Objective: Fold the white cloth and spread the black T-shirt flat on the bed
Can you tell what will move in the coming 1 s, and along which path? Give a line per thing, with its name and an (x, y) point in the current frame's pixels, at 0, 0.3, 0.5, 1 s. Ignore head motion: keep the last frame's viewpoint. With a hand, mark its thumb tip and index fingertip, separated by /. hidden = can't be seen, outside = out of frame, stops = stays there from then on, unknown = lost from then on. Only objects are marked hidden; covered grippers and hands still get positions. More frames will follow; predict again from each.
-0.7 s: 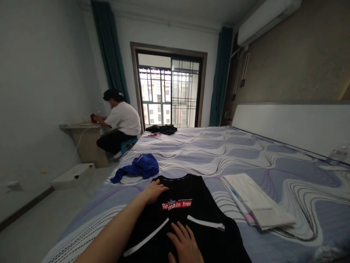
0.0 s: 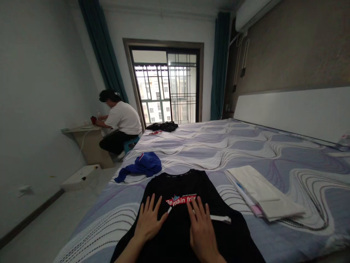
left hand: (167, 211)/(161, 196) (164, 203)/(162, 192) (158, 190)/(158, 183) (160, 185)/(159, 176)
right hand: (191, 223)/(186, 203) (187, 203)/(192, 192) (190, 188)/(192, 181) (195, 177)/(198, 170)

